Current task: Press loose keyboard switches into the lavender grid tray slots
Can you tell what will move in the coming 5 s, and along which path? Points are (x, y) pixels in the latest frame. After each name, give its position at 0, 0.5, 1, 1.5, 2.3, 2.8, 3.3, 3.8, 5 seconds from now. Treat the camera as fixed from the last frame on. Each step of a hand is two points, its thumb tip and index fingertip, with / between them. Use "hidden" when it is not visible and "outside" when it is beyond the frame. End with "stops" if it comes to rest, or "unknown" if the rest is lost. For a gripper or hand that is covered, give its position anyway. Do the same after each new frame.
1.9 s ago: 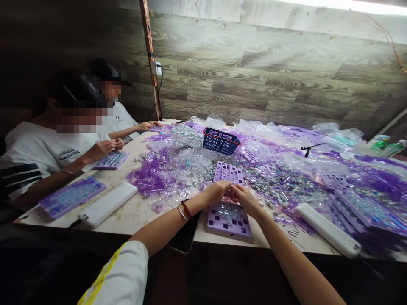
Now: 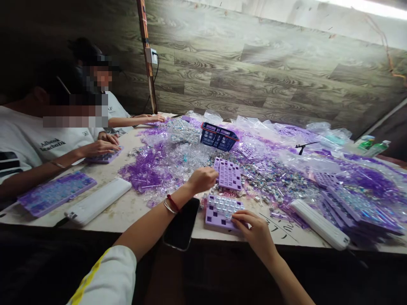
small clear keyboard switch: hidden hidden hidden (192, 161) (233, 203) (235, 212) (234, 213) stops
left hand: (213, 179)/(213, 180) (190, 165)/(192, 164) (195, 172)/(195, 162) (188, 163)/(194, 163) (238, 208)/(242, 196) (232, 217)/(237, 211) (233, 218)/(234, 213) (235, 217)/(233, 218) (233, 220)/(231, 219)
right hand: (233, 217)/(230, 218) (235, 214)/(233, 219) (236, 214)/(233, 219) (235, 216)/(233, 218) (236, 206)/(234, 205) (241, 218)/(239, 214) (238, 217)/(234, 217) (238, 216)/(234, 221) (239, 218)/(234, 223)

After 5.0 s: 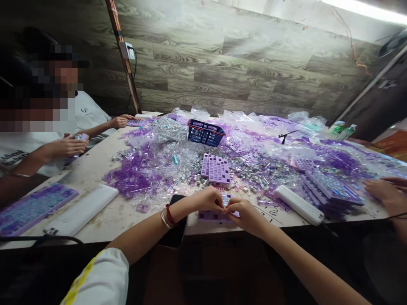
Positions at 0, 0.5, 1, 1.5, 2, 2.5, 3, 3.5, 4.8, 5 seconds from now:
small clear keyboard switch: hidden hidden hidden hidden (194, 168) (222, 193) (224, 205) (229, 209) stops
left hand: (224, 214)/(222, 213) (207, 176)/(206, 180) (187, 164)/(189, 163) (182, 170)/(187, 171) (193, 169)/(194, 168) (223, 197)/(226, 191) (225, 211)/(233, 198) (224, 209)/(229, 208) (224, 212)/(227, 214) (224, 214)/(227, 215)
right hand: (229, 211)/(224, 217) (226, 185)/(222, 183) (232, 190)/(232, 187) (231, 206)/(228, 204) (232, 212)/(228, 212) (232, 211)/(226, 211) (229, 210)/(224, 207) (234, 211)/(232, 209) (233, 211)/(230, 214) (232, 211)/(231, 217)

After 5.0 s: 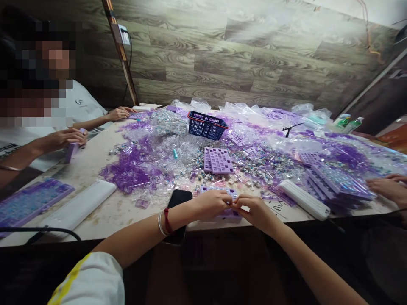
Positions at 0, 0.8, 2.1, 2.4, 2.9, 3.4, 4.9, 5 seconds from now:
left hand: (226, 210)/(229, 211) (229, 210)/(227, 212) (224, 205)/(221, 207) (225, 206)/(223, 208) stops

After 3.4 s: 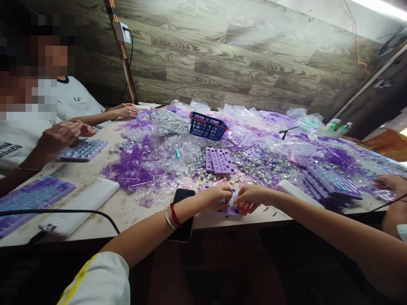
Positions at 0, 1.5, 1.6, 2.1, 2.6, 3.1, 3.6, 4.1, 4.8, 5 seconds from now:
left hand: (228, 204)/(227, 206) (228, 205)/(229, 206) (227, 205)/(229, 206) (214, 178)/(214, 181) (209, 181)/(210, 180) (232, 193)/(233, 191) (224, 195)/(229, 188) (181, 154)/(183, 152) (180, 162)/(181, 160) (179, 162)/(182, 160)
right hand: (232, 204)/(238, 209) (231, 206)/(237, 206) (230, 206)/(237, 206) (230, 203)/(241, 210) (234, 199)/(242, 208) (231, 197)/(229, 193) (223, 196)/(221, 193) (207, 208)/(205, 208) (208, 208)/(205, 212) (209, 208)/(203, 210)

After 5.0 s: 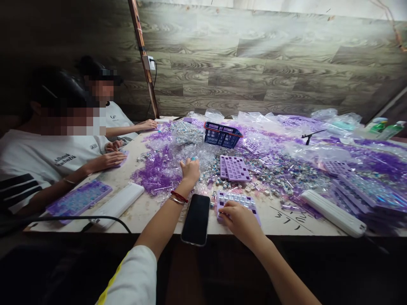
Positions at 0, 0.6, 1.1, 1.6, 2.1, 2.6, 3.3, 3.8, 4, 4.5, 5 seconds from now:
small clear keyboard switch: hidden (219, 170) (237, 189) (236, 190) (237, 198) (231, 210) (231, 212) hidden hidden hidden hidden
left hand: (195, 168)/(198, 166) (218, 172)/(220, 169) (237, 192)/(239, 190) (236, 194)/(239, 189) (240, 206)/(246, 197) (231, 201)/(233, 199) (228, 210)/(231, 207) (227, 211)/(229, 205) (227, 211)/(228, 205) (222, 205)/(225, 201) (224, 205)/(229, 200)
right hand: (223, 214)/(218, 215) (235, 215)/(229, 209) (231, 213)/(227, 214) (231, 212)/(228, 210) (239, 201)/(236, 202) (233, 212)/(231, 212) (233, 213)/(232, 219) (233, 212)/(233, 219) (233, 211)/(231, 219) (229, 212)/(224, 214) (226, 209)/(224, 213)

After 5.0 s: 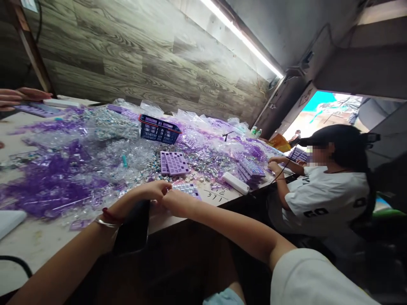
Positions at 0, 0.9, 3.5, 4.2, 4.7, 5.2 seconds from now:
left hand: (165, 204)/(170, 198) (166, 208)/(167, 205) (208, 287)/(209, 258) unknown
right hand: (167, 207)/(165, 212) (171, 212)/(174, 213) (208, 184)/(206, 185) (207, 182)/(207, 184) (197, 182)/(197, 183) (197, 182)/(192, 182)

